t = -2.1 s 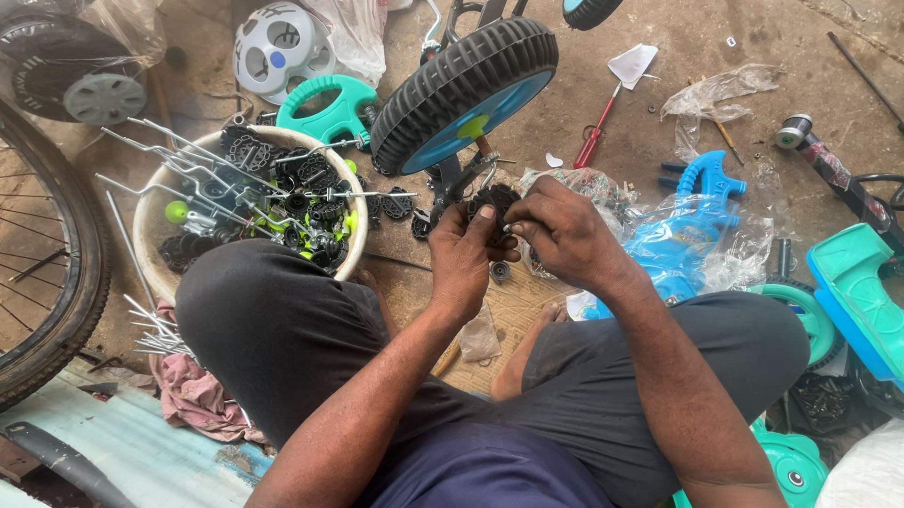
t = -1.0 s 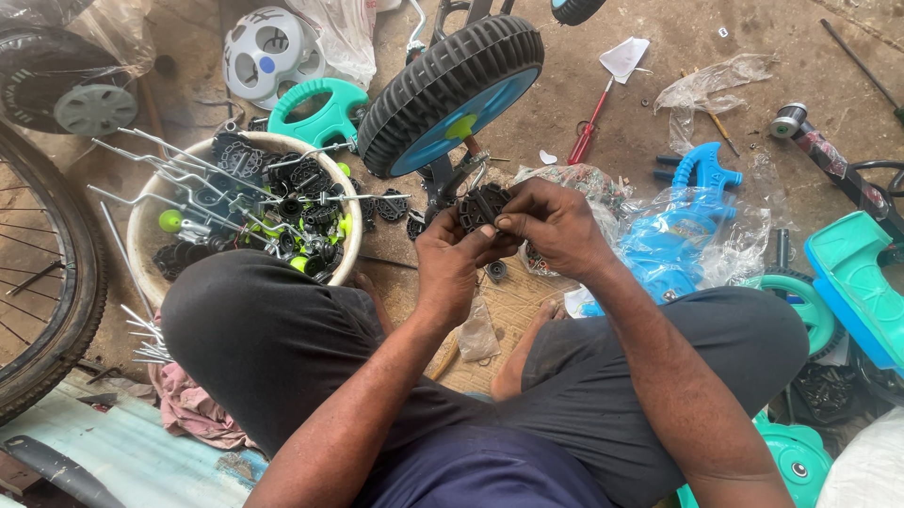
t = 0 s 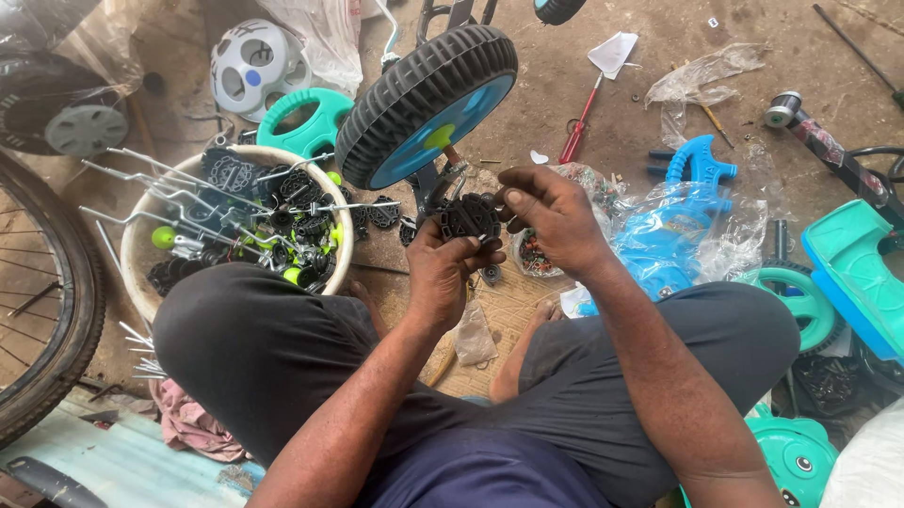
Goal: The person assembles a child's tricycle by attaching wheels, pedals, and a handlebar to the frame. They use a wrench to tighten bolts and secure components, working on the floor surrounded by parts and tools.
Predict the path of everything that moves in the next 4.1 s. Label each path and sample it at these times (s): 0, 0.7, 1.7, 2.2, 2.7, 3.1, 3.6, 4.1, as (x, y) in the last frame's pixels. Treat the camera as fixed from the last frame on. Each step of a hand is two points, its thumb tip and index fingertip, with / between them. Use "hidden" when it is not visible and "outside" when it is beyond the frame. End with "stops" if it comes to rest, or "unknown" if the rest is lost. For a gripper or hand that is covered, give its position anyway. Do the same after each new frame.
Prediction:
tricycle frame with blue wheels: (425, 103) (425, 103) (425, 103) (424, 105) (475, 74) (504, 91) (473, 63) (473, 63)
black plastic pedal: (469, 219) (469, 225) (464, 220) (475, 218) (579, 146) (624, 113) (614, 97) (614, 97)
left hand: (473, 238)/(470, 215) (417, 211)/(453, 215) (469, 221)/(471, 216) (354, 206)/(365, 198) (461, 144)/(418, 145) (499, 195)/(476, 201) (382, 146)/(384, 116) (388, 124)/(396, 105)
right hand: (512, 194)/(502, 179) (508, 205)/(503, 176) (490, 213)/(487, 191) (467, 242)/(471, 219) (555, 165)/(559, 137) (596, 122)/(614, 87) (544, 244)/(548, 226) (439, 263)/(437, 248)

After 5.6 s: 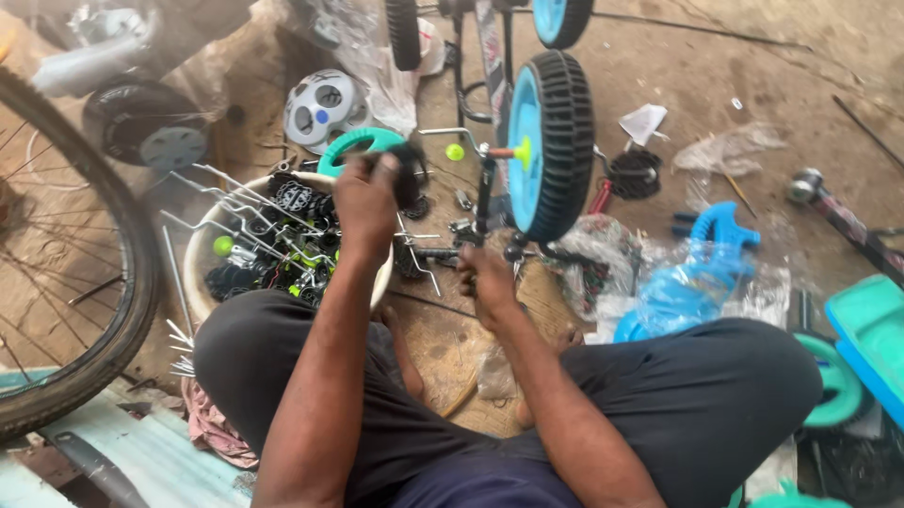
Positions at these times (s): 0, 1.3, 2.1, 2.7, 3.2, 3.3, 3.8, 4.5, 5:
tricycle frame with blue wheels: (520, 127) (520, 127) (520, 127) (485, 114) (449, 95) (439, 90) (428, 95) (441, 98) (442, 100)
black plastic pedal: (404, 172) (403, 136) (392, 137) (396, 125) (409, 137) (407, 136) (399, 132) (417, 126) (417, 126)
left hand: (398, 164)/(402, 163) (390, 135)/(389, 132) (397, 139)/(391, 139) (415, 130)/(411, 125) (444, 143)/(437, 136) (444, 143)/(436, 134) (413, 150)/(421, 122) (425, 147)/(441, 129) (429, 151)/(442, 129)
right hand: (465, 256)/(459, 260) (436, 269)/(427, 256) (429, 275)/(424, 267) (482, 239)/(479, 224) (458, 122)/(446, 107) (444, 128)/(433, 112) (431, 141)/(426, 127) (436, 143)/(442, 132) (436, 145)/(436, 132)

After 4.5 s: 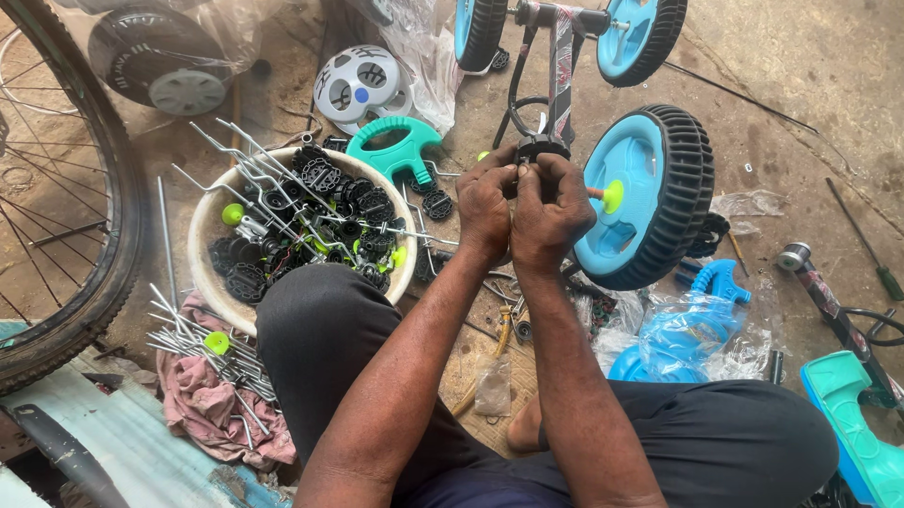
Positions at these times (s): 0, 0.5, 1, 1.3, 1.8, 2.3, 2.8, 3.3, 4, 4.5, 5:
tricycle frame with blue wheels: (576, 135) (575, 138) (580, 139) (580, 140) (584, 143) stops
black plastic pedal: (541, 155) (539, 156) (546, 158) (545, 158) (549, 162) (554, 164) (558, 167) stops
left hand: (509, 167)/(524, 151) (512, 172)/(525, 151) (510, 171)/(526, 155) (509, 174)/(524, 150) (517, 177)/(529, 159) (518, 177)/(536, 157) (517, 172)/(541, 158) (522, 175)/(539, 158) stops
right hand: (527, 168)/(539, 159) (527, 169)/(533, 158) (532, 170)/(542, 162) (530, 170)/(539, 163) (533, 173)/(538, 175) (532, 177)/(540, 179) (535, 178)/(543, 187) stops

